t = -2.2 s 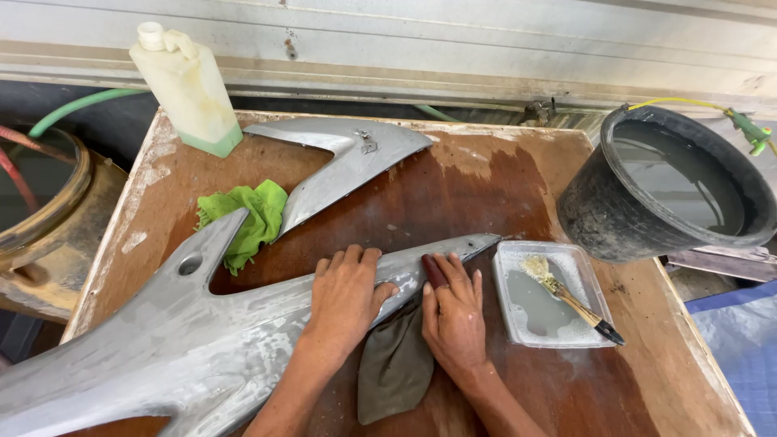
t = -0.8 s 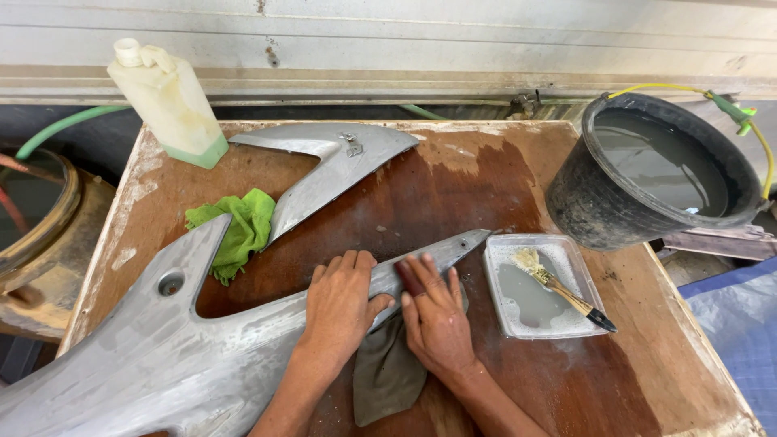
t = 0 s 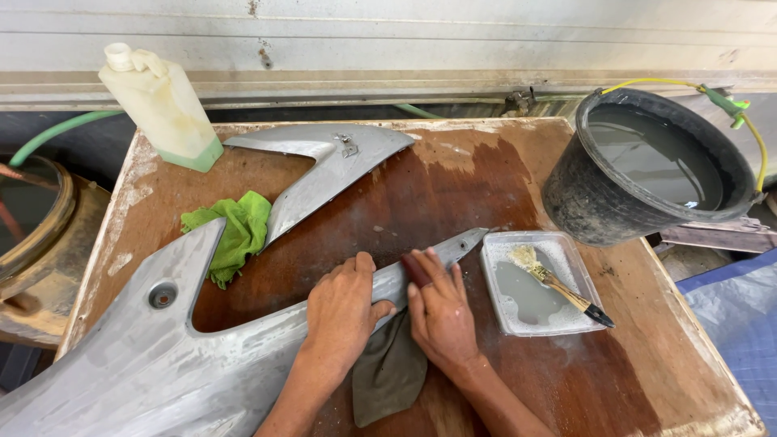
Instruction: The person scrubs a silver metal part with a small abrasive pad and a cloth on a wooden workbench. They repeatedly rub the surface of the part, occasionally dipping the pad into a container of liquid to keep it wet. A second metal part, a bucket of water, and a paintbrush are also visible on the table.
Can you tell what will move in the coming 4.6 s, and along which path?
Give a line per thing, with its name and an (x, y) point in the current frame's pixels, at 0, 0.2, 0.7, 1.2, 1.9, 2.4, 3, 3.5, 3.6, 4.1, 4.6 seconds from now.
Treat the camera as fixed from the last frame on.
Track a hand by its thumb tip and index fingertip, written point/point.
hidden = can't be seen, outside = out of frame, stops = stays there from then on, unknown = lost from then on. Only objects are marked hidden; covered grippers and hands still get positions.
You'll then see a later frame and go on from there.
small dark red abrasive pad: (414, 269) (407, 271) (431, 255) (456, 247) (412, 282) (433, 265) (432, 266) (427, 268) (430, 266) (439, 267) (427, 274)
large long silver fairing panel: (206, 370) (205, 369) (210, 365) (211, 365) (216, 358) (218, 353) stops
right hand: (411, 291)/(411, 289) (403, 291)/(402, 299) (429, 274)/(428, 259) (449, 264)/(454, 261) (407, 307)/(406, 293) (423, 288)/(429, 275) (421, 289)/(427, 265) (418, 293)/(423, 266) (419, 292)/(427, 301) (427, 290)/(432, 307) (416, 299)/(422, 271)

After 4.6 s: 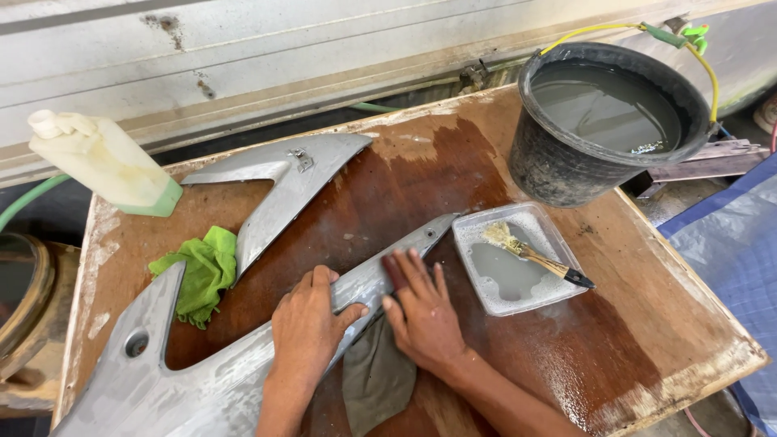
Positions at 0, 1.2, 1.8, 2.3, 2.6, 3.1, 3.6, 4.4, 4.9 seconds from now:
small dark red abrasive pad: (395, 272) (389, 273) (383, 278) (367, 289) (369, 286) (354, 298) (345, 308) (374, 281) (396, 261)
left hand: (363, 309)/(330, 283) (356, 314)/(331, 282) (350, 327)/(326, 285) (351, 326)/(323, 289) (351, 327)/(324, 288) (344, 324)/(322, 286) (344, 325)/(324, 285) (352, 328)/(327, 287) (351, 329)/(328, 289)
right hand: (387, 300)/(390, 270) (384, 301)/(388, 293) (376, 309)/(380, 284) (364, 318)/(360, 276) (365, 314)/(368, 308) (354, 326)/(347, 282) (346, 337)/(338, 297) (371, 311)/(370, 290) (393, 287)/(393, 265)

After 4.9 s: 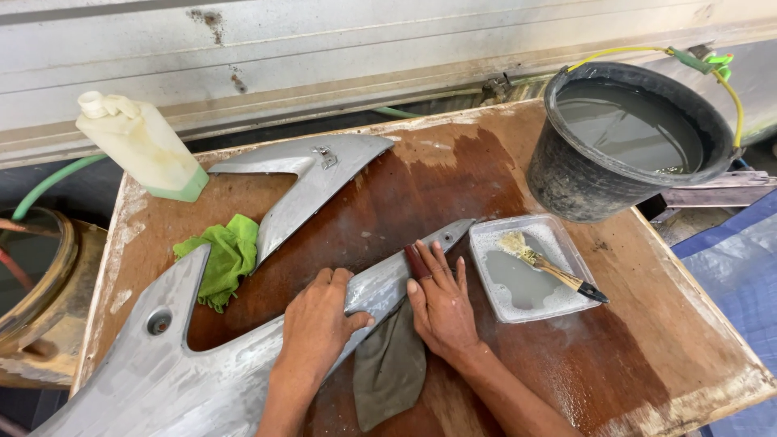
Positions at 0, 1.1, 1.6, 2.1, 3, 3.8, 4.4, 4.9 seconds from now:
small dark red abrasive pad: (415, 261) (427, 257) (408, 270) (425, 256) (429, 254) (425, 260) (432, 256) (412, 272)
right hand: (410, 286)/(411, 265) (421, 281)/(420, 267) (404, 296)/(406, 288) (417, 280)/(424, 284) (422, 276)/(428, 282) (419, 284)/(425, 297) (422, 279)/(430, 262) (405, 299)/(406, 275)

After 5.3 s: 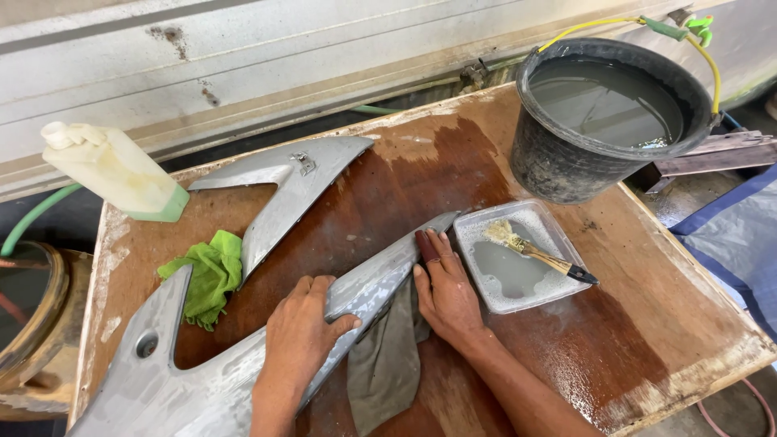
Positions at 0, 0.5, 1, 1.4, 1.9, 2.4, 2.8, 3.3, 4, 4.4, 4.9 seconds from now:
small dark red abrasive pad: (426, 246) (418, 252) (406, 265) (404, 266) (404, 266) (405, 263) (409, 261) (369, 293) (391, 274) (402, 264) (391, 272)
right hand: (417, 272)/(422, 246) (412, 277)/(418, 252) (401, 293)/(404, 269) (401, 290)/(405, 273) (399, 294)/(401, 273) (402, 288)/(406, 287) (403, 288)/(407, 257) (367, 321)/(366, 291) (384, 304)/(387, 287) (396, 293)/(398, 261) (386, 299)/(388, 290)

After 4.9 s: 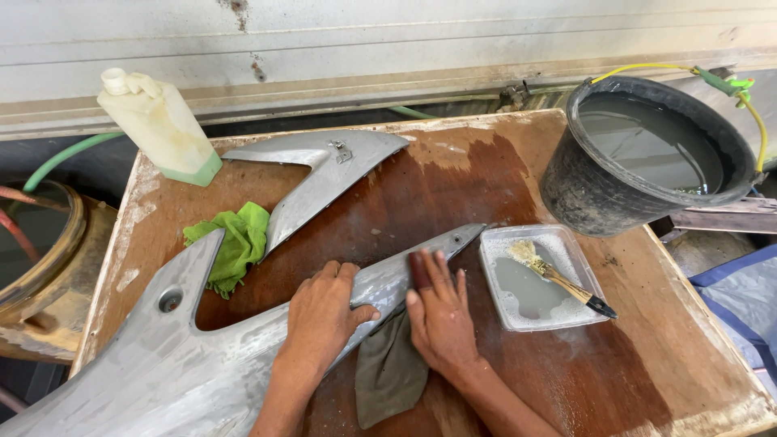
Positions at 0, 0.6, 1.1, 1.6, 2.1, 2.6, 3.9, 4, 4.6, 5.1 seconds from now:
small dark red abrasive pad: (419, 269) (394, 285) (407, 274) (439, 256) (451, 249) (441, 255) (432, 258) (437, 255) (428, 259) (420, 268)
large long silver fairing panel: (218, 363) (222, 358) (225, 354) (228, 351) (228, 350) (227, 350) (222, 355) (222, 355) (221, 358) (229, 349)
right hand: (411, 295)/(412, 287) (390, 313)/(389, 275) (404, 300)/(402, 272) (431, 277)/(434, 270) (438, 269)/(445, 248) (431, 277)/(433, 270) (424, 282)/(425, 278) (427, 279)/(429, 269) (423, 285)/(428, 299) (415, 294)/(414, 288)

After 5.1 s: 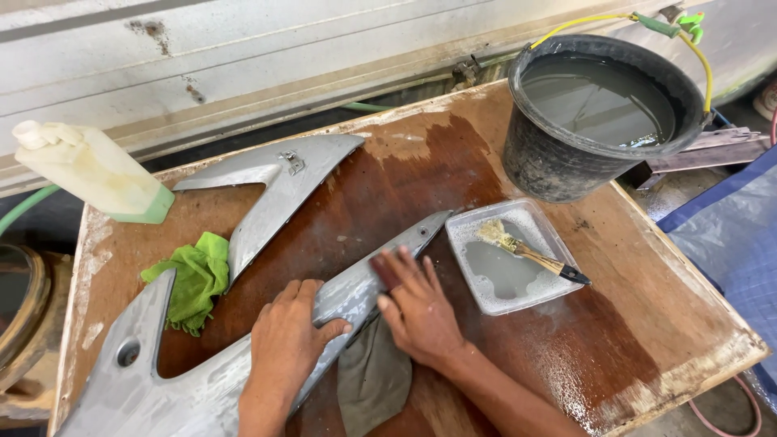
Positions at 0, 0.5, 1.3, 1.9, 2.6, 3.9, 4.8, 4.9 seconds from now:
small dark red abrasive pad: (385, 271) (407, 253) (411, 245) (412, 244) (494, 259) (387, 248) (395, 253) (392, 257)
large long silver fairing panel: (194, 395) (200, 387) (207, 381) (209, 378) (216, 383) (199, 389) (206, 383) (206, 382)
left hand: (348, 329)/(318, 291) (346, 323)/(313, 281) (340, 318)/(307, 278) (365, 307)/(332, 265) (492, 294)/(476, 256) (369, 289)/(356, 258) (375, 298)/(342, 261) (376, 298)/(343, 261)
right hand: (383, 299)/(383, 291) (401, 280)/(407, 269) (407, 266)/(409, 245) (405, 269)/(411, 253) (497, 278)/(501, 285) (385, 262)/(404, 282) (391, 278)/(393, 255) (390, 281)/(391, 256)

